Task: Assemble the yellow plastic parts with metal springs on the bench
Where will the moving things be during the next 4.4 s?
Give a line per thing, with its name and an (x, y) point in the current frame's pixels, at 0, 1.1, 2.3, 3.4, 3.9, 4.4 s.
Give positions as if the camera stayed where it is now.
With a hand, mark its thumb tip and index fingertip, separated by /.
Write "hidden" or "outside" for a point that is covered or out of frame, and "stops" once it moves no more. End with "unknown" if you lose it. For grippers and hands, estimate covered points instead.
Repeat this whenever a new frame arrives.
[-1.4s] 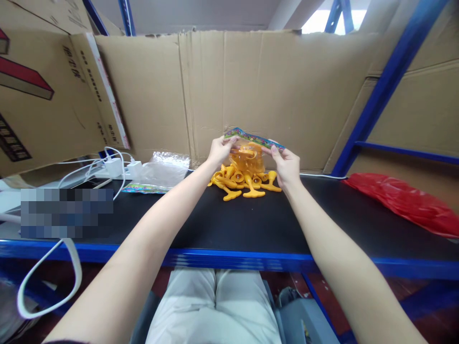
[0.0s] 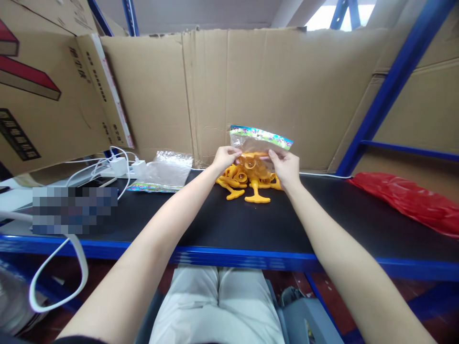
clear plastic bag with colorful header: (257, 150) (234, 124) (231, 166) (232, 174) (229, 180) (228, 184)
bunch of yellow T-shaped plastic parts: (256, 177) (271, 192) stops
left hand: (244, 152)/(242, 153) (199, 119)/(206, 120) (221, 168)/(215, 157) (216, 159)/(216, 164) (211, 154)/(209, 161) (210, 154)/(207, 163)
right hand: (269, 149)/(267, 149) (280, 125)/(255, 134) (251, 164)/(254, 161) (250, 161)/(257, 163) (246, 161)/(253, 164) (245, 162)/(250, 166)

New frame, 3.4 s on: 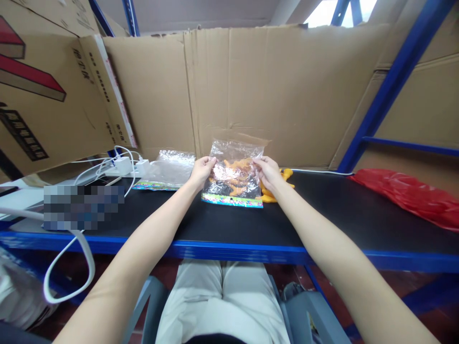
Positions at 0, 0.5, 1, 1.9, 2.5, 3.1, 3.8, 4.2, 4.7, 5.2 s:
clear plastic bag with colorful header: (234, 172) (231, 178) (230, 181) (227, 187) (230, 187) (237, 169) (247, 153) (244, 141) (239, 152) (248, 154)
left hand: (218, 157)/(218, 162) (213, 152)/(211, 160) (212, 152)/(209, 161) (200, 151)/(200, 158) (201, 150)/(202, 161) (218, 159)/(214, 170) (215, 152)/(220, 165) (231, 167)/(234, 175) (225, 179)/(224, 182) (219, 175)/(213, 149)
right hand: (252, 158)/(259, 160) (248, 158)/(254, 162) (246, 160)/(252, 164) (244, 162)/(249, 166) (246, 161)/(251, 166) (262, 153)/(266, 159) (272, 151)/(273, 158) (263, 161)/(264, 161) (262, 162)/(263, 164) (276, 158)/(276, 159)

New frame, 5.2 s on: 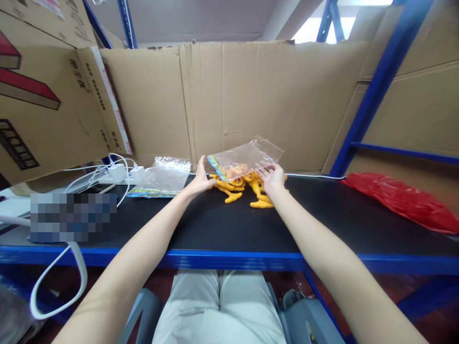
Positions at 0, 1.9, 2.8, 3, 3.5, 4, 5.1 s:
clear plastic bag with colorful header: (242, 161) hidden (162, 176) stops
right hand: (270, 163)/(271, 164) (252, 166)/(250, 166) (234, 184)/(235, 183) (233, 192)/(233, 188) (232, 195)/(232, 192) (235, 184)/(233, 183) (241, 177)/(235, 171)

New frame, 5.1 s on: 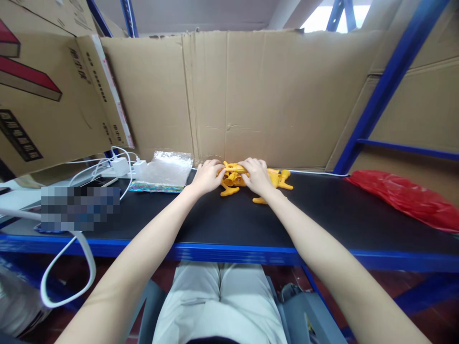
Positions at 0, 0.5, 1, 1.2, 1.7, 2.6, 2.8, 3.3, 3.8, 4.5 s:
small yellow plastic cap piece: (241, 169) (239, 168) (238, 171) (238, 172) (237, 170) (236, 170) (236, 171) (237, 168) (237, 169) (248, 164)
thin yellow plastic piece with spring: (226, 166) (224, 169) (224, 171) (224, 171) (221, 165) (220, 166) (220, 166) (220, 169) (219, 170) (211, 166)
left hand: (225, 170)/(225, 171) (222, 175)/(222, 171) (221, 175)/(222, 168) (221, 175)/(223, 168) (222, 173)/(225, 165) (219, 175)/(222, 168) (218, 175)/(223, 168) (220, 175)/(221, 169) (220, 175)/(220, 169) (208, 171)/(210, 167)
right hand: (244, 172)/(238, 166) (241, 173)/(235, 166) (239, 176)/(237, 172) (238, 177)/(236, 173) (239, 175)/(235, 170) (237, 175)/(234, 170) (238, 174)/(235, 171) (242, 169)/(237, 168) (237, 174)/(235, 168) (247, 165)/(248, 161)

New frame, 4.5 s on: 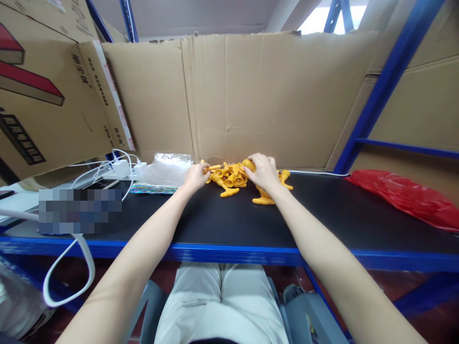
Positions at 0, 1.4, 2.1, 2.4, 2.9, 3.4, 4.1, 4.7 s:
small yellow plastic cap piece: (248, 164) (297, 170) (295, 170) (295, 170) (294, 170) (295, 168) hidden hidden
thin yellow plastic piece with spring: (212, 167) (193, 160) (199, 167) (202, 173) (200, 172) (199, 172) (197, 171) (194, 171)
yellow flared T-shaped plastic part: hidden (280, 188) (280, 188) (280, 188) (280, 188) (280, 188) (282, 183) (266, 149)
left hand: (208, 172)/(211, 168) (201, 164)/(199, 162) (203, 176)/(202, 169) (195, 183)/(198, 173) (201, 181)/(203, 180) (202, 180)/(200, 178) (204, 171)/(207, 172) (233, 169)/(236, 160)
right hand: (247, 166)/(248, 161) (294, 175)/(297, 175) (294, 176)/(299, 175) (293, 177)/(297, 176) (293, 179)/(296, 179) (289, 168)/(293, 175) (284, 170)/(293, 165) (263, 146)/(271, 131)

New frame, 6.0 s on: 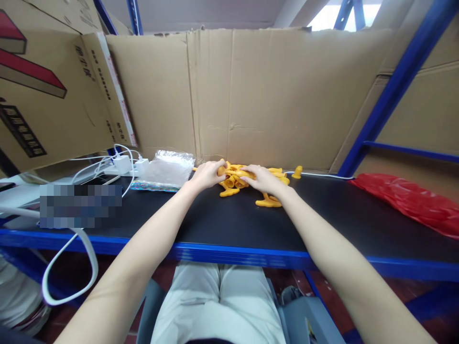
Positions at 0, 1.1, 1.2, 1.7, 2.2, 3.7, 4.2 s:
left hand: (224, 176)/(226, 169) (223, 174)/(225, 167) (224, 175)/(224, 168) (225, 178)/(225, 174) (223, 176)/(223, 170) (205, 178)/(205, 172) (205, 179)/(207, 176)

